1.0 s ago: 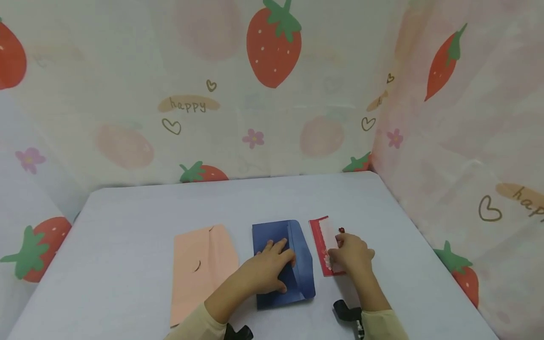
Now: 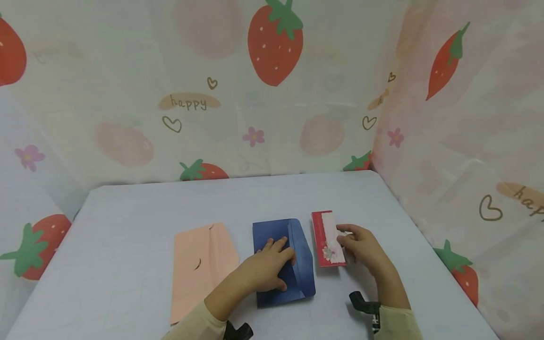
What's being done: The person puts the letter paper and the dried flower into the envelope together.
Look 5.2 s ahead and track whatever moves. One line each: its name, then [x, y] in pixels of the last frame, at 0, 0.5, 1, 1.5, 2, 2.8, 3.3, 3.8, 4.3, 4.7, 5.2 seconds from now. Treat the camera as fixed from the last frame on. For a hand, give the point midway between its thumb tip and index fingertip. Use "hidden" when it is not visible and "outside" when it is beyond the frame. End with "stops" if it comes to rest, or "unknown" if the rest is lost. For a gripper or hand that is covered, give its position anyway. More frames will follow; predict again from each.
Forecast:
red and white letter paper: [328, 239] [316, 249] [308, 255] [305, 252] [300, 252] [296, 253] [294, 254] [292, 252] hidden hidden hidden
right hand: [329, 229] [315, 234] [307, 237] [305, 236] [301, 237] [294, 241] [291, 244] [288, 246] [287, 248] [286, 249] [302, 235]

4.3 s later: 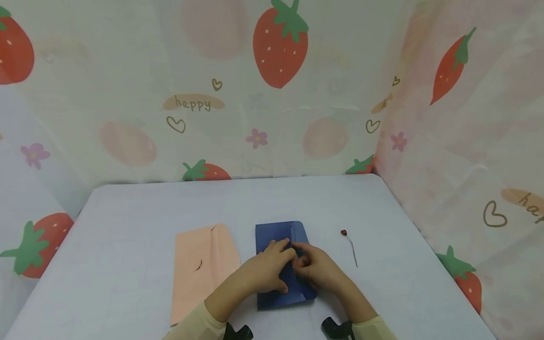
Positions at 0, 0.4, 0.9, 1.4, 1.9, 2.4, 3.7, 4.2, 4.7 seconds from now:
dried red flower with thin stem: [352, 245] [352, 245] [352, 245] [352, 245] [352, 245] [353, 246] [345, 237] [335, 238] [320, 241]
right hand: [288, 250] [287, 252] [303, 238] [333, 226] [342, 226] [342, 233] [337, 231] [328, 229] [315, 233]

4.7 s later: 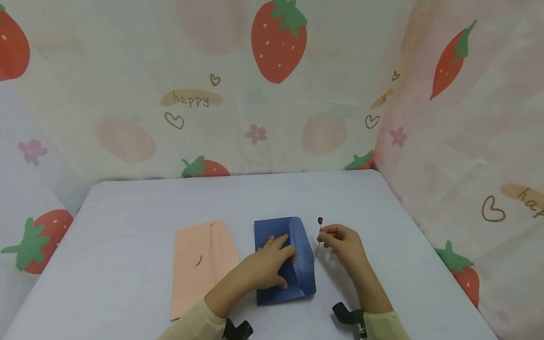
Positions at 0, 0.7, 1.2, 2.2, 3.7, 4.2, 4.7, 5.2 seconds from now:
dried red flower with thin stem: [319, 236] [307, 243] [303, 244] [295, 245] hidden hidden hidden hidden
right hand: [314, 229] [303, 236] [299, 239] [290, 245] [288, 251] [286, 249] [299, 234] [307, 228]

